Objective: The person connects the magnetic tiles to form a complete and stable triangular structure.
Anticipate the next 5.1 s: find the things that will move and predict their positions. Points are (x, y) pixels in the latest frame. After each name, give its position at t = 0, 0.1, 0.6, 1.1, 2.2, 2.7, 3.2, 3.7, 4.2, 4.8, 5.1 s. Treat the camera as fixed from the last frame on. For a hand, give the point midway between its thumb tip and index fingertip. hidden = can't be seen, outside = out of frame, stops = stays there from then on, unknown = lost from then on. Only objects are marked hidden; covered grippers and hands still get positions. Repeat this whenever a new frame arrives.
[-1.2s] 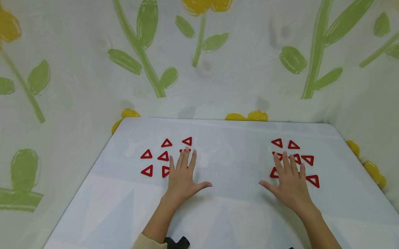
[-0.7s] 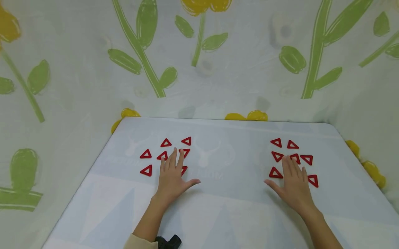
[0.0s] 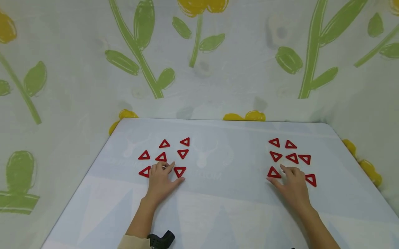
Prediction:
red and yellow triangular magnetic tile: (180, 172) (180, 172) (183, 172) (189, 175) (198, 175) (202, 175) (206, 174) (210, 172) (214, 171) (218, 171) (220, 172)
red and yellow triangular magnetic tile: (274, 173) (274, 173) (272, 173) (267, 176) (257, 178) (252, 178) (247, 176) (242, 173) (237, 173) (231, 172) (230, 172)
left hand: (177, 171) (177, 172) (179, 175) (185, 176) (194, 177) (198, 177) (202, 175) (205, 173) (209, 172) (215, 171) (216, 171)
right hand: (274, 174) (273, 174) (271, 176) (268, 178) (258, 180) (253, 179) (248, 177) (243, 175) (237, 173) (230, 172) (229, 172)

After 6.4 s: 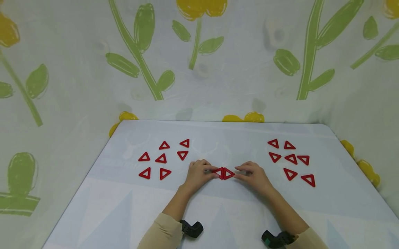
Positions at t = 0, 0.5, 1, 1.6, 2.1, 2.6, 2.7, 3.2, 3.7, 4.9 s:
red and yellow triangular magnetic tile: (290, 174) (290, 174) (290, 174) (290, 174) (290, 174) (287, 175) (285, 175) (277, 176) (269, 178) (246, 180)
right hand: (234, 173) (248, 171) (264, 170) (286, 169) (290, 175) (285, 177) (284, 177) (278, 178) (269, 180) (247, 183)

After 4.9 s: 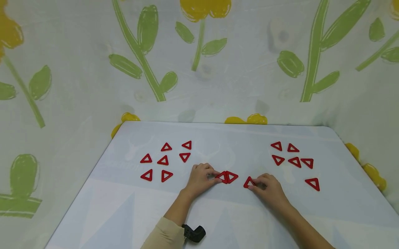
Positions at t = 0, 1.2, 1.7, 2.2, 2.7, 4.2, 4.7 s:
red and yellow triangular magnetic tile: (249, 183) (238, 182) (238, 183) (237, 187) stops
right hand: (250, 185) (238, 186) (241, 183) (253, 177) unknown

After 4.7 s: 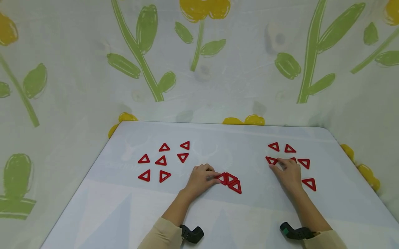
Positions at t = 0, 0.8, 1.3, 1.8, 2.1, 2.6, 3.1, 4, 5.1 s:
red and yellow triangular magnetic tile: (272, 161) (263, 163) (256, 165) (248, 169) (244, 170) (240, 173) (237, 175) stops
right hand: (274, 162) (265, 165) (258, 168) (249, 171) (245, 173) (241, 175) (240, 176) (240, 178) (237, 177)

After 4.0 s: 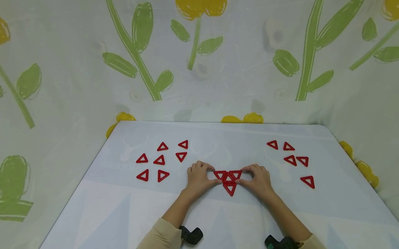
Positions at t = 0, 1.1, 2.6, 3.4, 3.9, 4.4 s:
red and yellow triangular magnetic tile: (236, 175) (234, 174) (228, 176) (227, 177) (224, 178) (223, 177)
left hand: (217, 176) (219, 176) (224, 181) (222, 178) (221, 182) (223, 182)
right hand: (239, 176) (236, 175) (231, 180) (228, 187) (232, 185) (235, 183)

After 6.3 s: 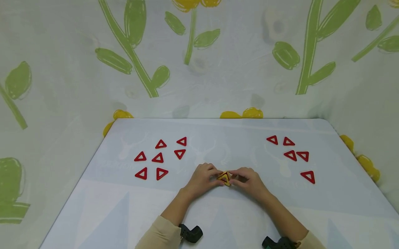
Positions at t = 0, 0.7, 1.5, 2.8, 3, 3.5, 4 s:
red and yellow triangular magnetic tile: (224, 178) (223, 174) (225, 163) (226, 143) (226, 140) (225, 136) (225, 136)
red and yellow triangular magnetic tile: (225, 178) (224, 174) (225, 163) (226, 143) (226, 141) (225, 137) (225, 137)
red and yellow triangular magnetic tile: (228, 177) (226, 171) (227, 160) (228, 141) (228, 138) stops
red and yellow triangular magnetic tile: (223, 174) (222, 170) (223, 160) (225, 141) (224, 138) stops
left hand: (223, 180) (219, 176) (220, 166) (221, 146) (220, 143) (219, 139) (218, 143)
right hand: (229, 179) (228, 176) (229, 166) (230, 147) (229, 143) (229, 139) (233, 142)

